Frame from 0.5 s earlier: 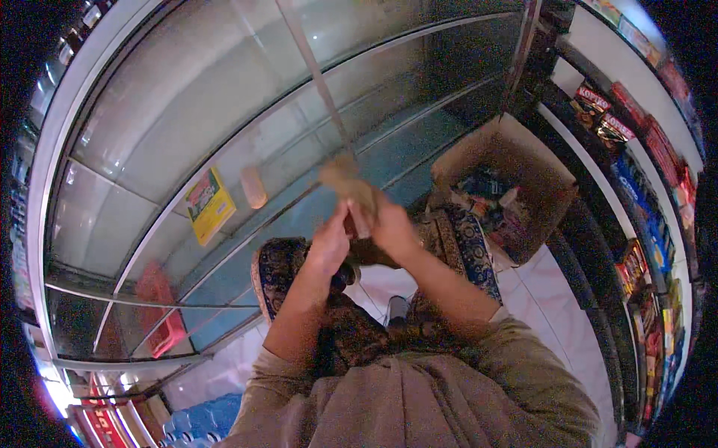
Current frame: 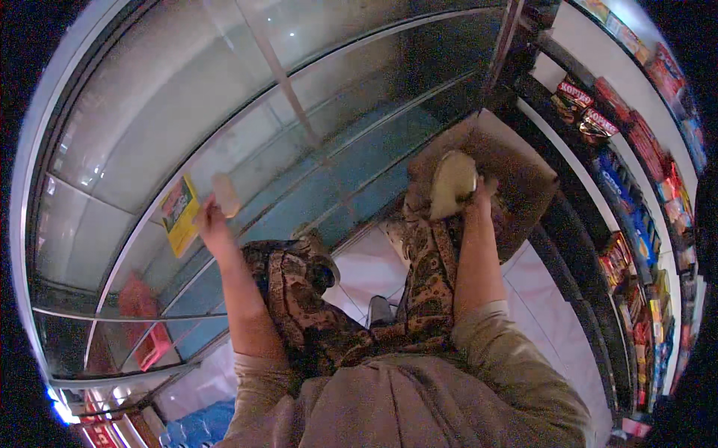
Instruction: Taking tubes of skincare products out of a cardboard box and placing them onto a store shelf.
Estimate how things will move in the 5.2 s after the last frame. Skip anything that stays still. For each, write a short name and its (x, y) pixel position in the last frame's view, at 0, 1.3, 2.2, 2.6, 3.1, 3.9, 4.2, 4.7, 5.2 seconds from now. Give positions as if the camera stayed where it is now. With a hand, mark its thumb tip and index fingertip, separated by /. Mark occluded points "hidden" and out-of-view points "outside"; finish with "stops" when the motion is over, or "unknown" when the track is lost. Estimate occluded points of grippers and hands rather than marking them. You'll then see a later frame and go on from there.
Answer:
peach scrub brush: (227, 195) (315, 202) hidden hidden (352, 196) (371, 211) (327, 186) (360, 190) (361, 194)
tan wiping cloth: (452, 183) (457, 185) (330, 195) (356, 185) (366, 186) (396, 187) (344, 213) (377, 209) (378, 245)
left hand: (219, 204)/(214, 196) (297, 213)/(326, 188) (318, 196)/(335, 187) (339, 201)/(358, 188) (343, 202)/(364, 195) (363, 212)/(378, 213) (322, 192)/(349, 188) (361, 195)/(356, 182) (349, 187)/(344, 174)
right hand: (481, 172)/(474, 169) (484, 169)/(479, 167) (332, 242)/(340, 203) (351, 226)/(360, 188) (361, 218)/(365, 195) (380, 207)/(381, 192) (334, 250)/(351, 211) (369, 207)/(371, 200) (387, 189)/(377, 214)

